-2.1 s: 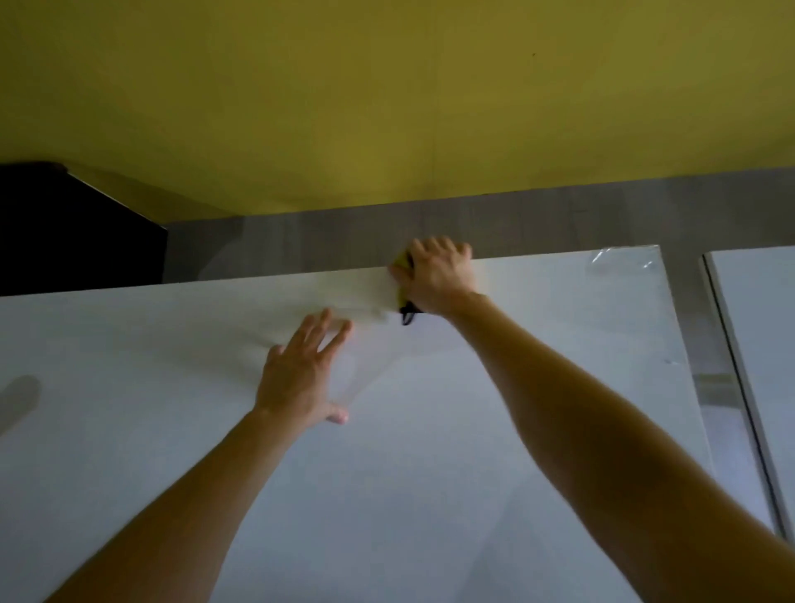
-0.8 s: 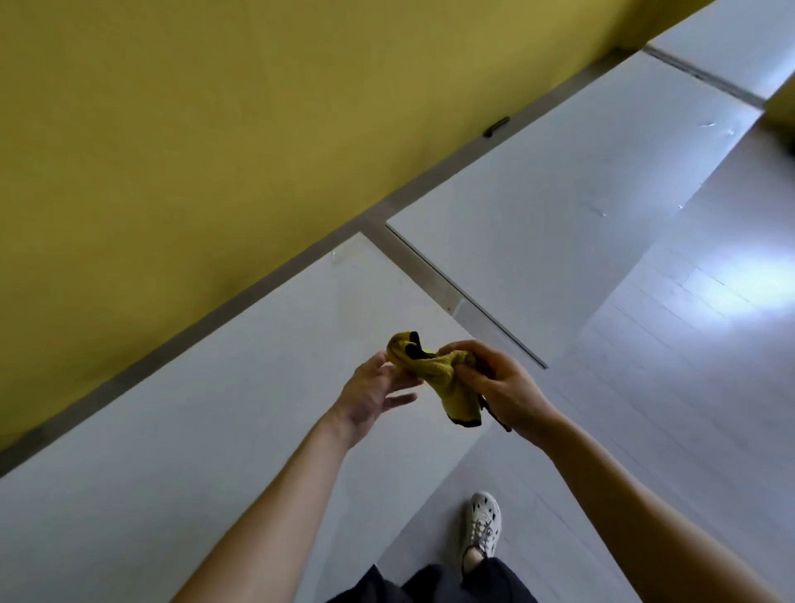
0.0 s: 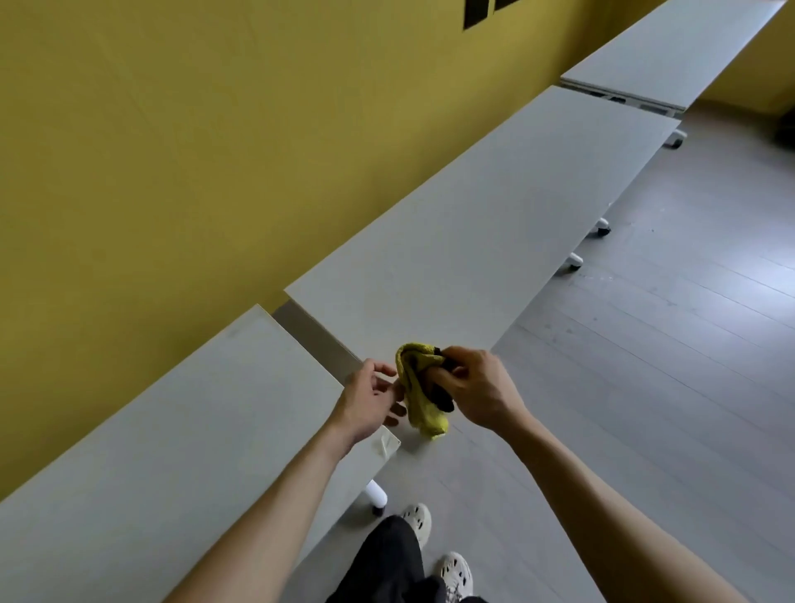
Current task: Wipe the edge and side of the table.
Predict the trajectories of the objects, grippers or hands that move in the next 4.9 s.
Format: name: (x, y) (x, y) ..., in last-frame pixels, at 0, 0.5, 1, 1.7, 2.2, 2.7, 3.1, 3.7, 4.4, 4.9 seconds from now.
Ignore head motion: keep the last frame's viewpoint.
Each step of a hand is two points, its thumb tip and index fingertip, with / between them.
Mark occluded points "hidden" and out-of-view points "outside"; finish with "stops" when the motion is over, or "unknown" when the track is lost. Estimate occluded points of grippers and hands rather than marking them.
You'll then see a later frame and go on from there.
yellow cleaning cloth with black trim: (424, 388) (427, 317) (423, 291) (424, 339) (443, 329) (449, 330) (468, 315) (442, 303) (384, 329) (409, 254)
left hand: (400, 383)/(397, 376) (393, 326)/(386, 316) (389, 285)/(396, 278) (387, 341)/(373, 330) (440, 326)/(430, 330) (383, 343)/(364, 293) (368, 343)/(339, 284) (369, 342)/(342, 283) (339, 324)/(313, 272) (340, 325)/(312, 271)
right hand: (432, 367)/(438, 376) (466, 295)/(467, 298) (470, 289)/(466, 279) (469, 331)/(465, 328) (476, 315)/(471, 318) (426, 344)/(432, 309) (440, 324)/(466, 293) (418, 318)/(428, 285) (368, 349)/(363, 310) (387, 260)/(393, 236)

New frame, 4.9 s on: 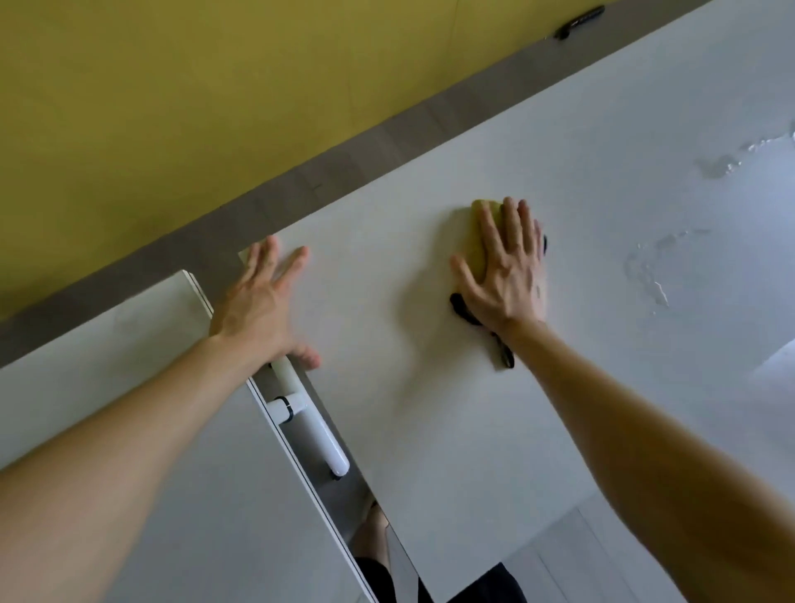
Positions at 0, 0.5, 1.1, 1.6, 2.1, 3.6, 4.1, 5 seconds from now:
yellow cleaning cloth with black trim: (499, 255) (506, 188) (479, 186) (393, 229) (323, 346) (276, 290) (485, 451) (433, 519)
left hand: (333, 365)/(303, 233) (337, 362)/(303, 229) (336, 366)/(280, 237) (264, 398)/(213, 350) (263, 403)/(215, 356) (250, 395)/(209, 355) (251, 396)/(211, 353) (358, 457)/(341, 395)
right hand: (453, 253)/(482, 200) (479, 192)/(494, 136) (457, 192)/(470, 136) (367, 238)/(363, 179) (302, 349)/(287, 294) (253, 310)/(240, 252) (458, 458)/(444, 398) (418, 542)/(401, 482)

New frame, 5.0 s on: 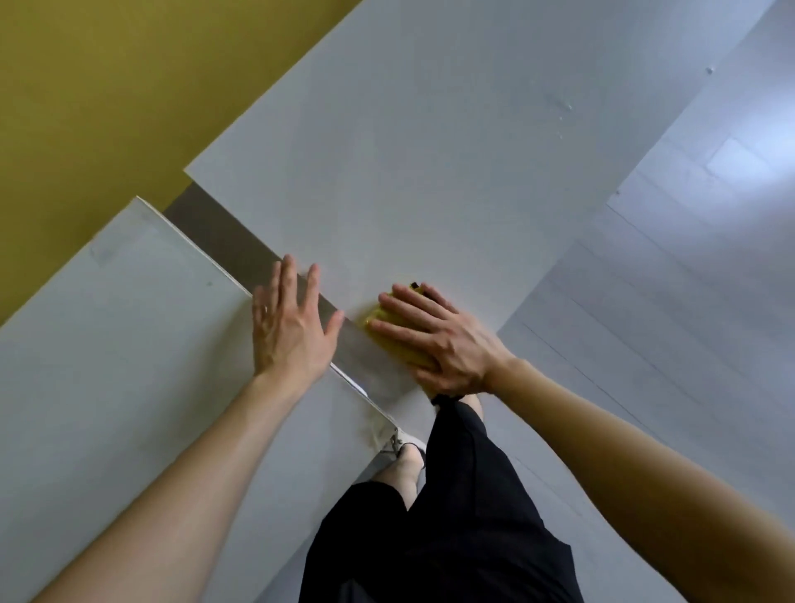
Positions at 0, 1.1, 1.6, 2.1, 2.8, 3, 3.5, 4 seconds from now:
yellow cleaning cloth with black trim: (414, 336) (384, 289) (319, 235) (308, 108) (253, 157) (261, 187) (406, 95) (534, 154)
left hand: (339, 310)/(309, 261) (293, 254)/(234, 166) (283, 255)/(215, 168) (299, 249)/(188, 167) (285, 237)/(160, 230) (285, 235)/(163, 229) (353, 250)/(268, 194) (452, 260)/(400, 151)
right hand: (409, 361)/(378, 311) (384, 314)/(336, 282) (321, 263)/(269, 229) (288, 120)/(274, 64) (240, 175)/(203, 134) (251, 208)/(210, 170) (391, 117)/(364, 62) (516, 169)/(504, 109)

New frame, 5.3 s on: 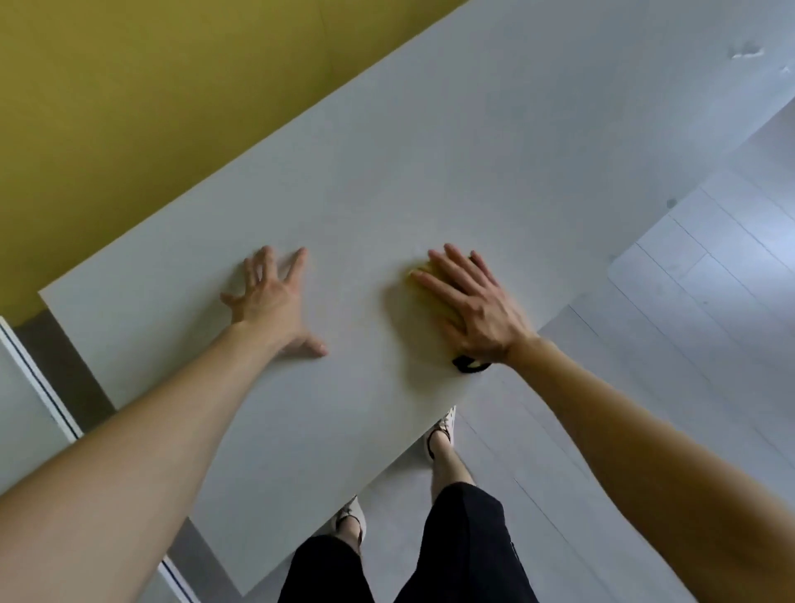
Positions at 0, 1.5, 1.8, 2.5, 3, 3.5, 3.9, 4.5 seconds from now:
yellow cleaning cloth with black trim: (452, 307) (434, 162) (310, 324) (272, 304) (245, 244) (255, 191) (368, 115) (367, 126)
left hand: (334, 355)/(300, 244) (265, 335)/(229, 225) (263, 330)/(208, 226) (240, 319)/(204, 219) (262, 330)/(180, 232) (262, 324)/(174, 230) (264, 325)/(167, 232) (265, 330)/(196, 226)
right hand: (440, 313)/(425, 263) (416, 172)/(408, 126) (297, 365)/(259, 321) (249, 327)/(221, 303) (216, 271)/(198, 234) (224, 204)/(220, 167) (352, 117)/(345, 83) (354, 139)/(340, 96)

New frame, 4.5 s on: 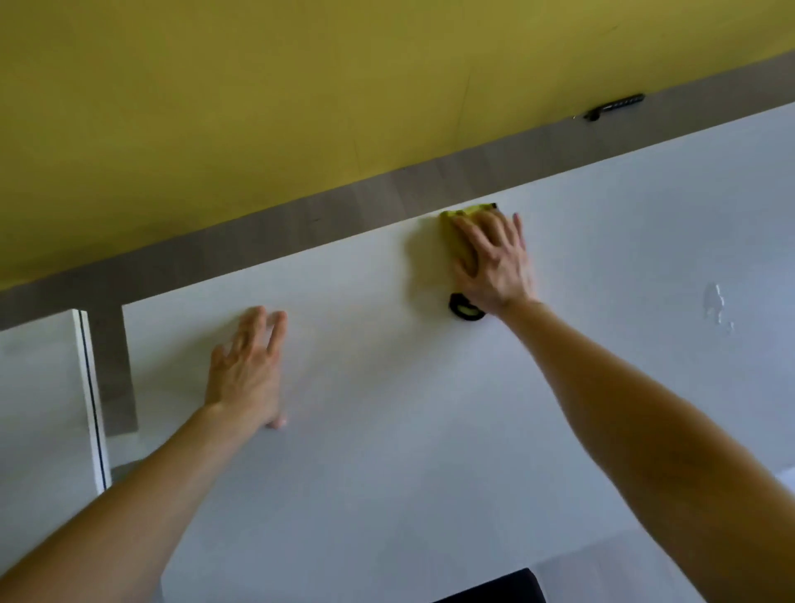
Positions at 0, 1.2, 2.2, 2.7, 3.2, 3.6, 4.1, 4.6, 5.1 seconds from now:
yellow cleaning cloth with black trim: (476, 252) (601, 198) (528, 342) (533, 359) (672, 299) (701, 330) (635, 434) (568, 483) (690, 434)
left hand: (300, 425)/(277, 302) (493, 364)/(463, 246) (496, 369)/(462, 248) (488, 386)/(461, 319) (541, 462)/(480, 340) (538, 462)/(475, 341) (533, 458)/(477, 342) (502, 448)/(492, 368) (588, 395)/(545, 337)
right hand: (457, 261)/(459, 215) (586, 202)/(581, 161) (526, 378)/(498, 327) (511, 382)/(504, 340) (634, 312)/(652, 264) (682, 340)/(684, 289) (622, 450)/(608, 399) (541, 504)/(529, 455) (661, 446)/(660, 396)

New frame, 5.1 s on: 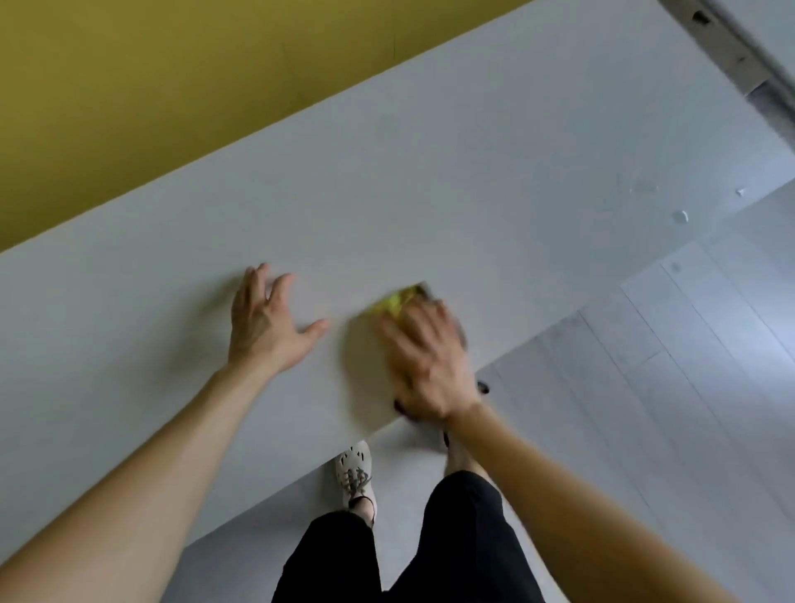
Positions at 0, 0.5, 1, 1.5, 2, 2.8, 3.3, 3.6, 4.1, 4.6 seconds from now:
yellow cleaning cloth with black trim: (415, 338) (512, 181) (459, 116) (434, 149) (416, 159) (411, 98) (461, 59) (328, 144) (431, 105) (478, 73)
left hand: (329, 323)/(285, 278) (374, 282)/(316, 200) (377, 277)/(315, 195) (381, 270)/(320, 189) (300, 193)/(284, 174) (298, 200)/(266, 179) (296, 199)/(264, 178) (296, 201)/(266, 178) (389, 174)/(373, 156) (444, 158)/(426, 139)
right hand: (392, 355)/(383, 309) (485, 191)/(490, 145) (449, 130)/(431, 94) (440, 171)/(407, 130) (412, 182)/(384, 139) (388, 101)/(409, 65) (441, 61)/(459, 34) (328, 165)/(298, 134) (419, 128)/(401, 88) (460, 92)/(450, 55)

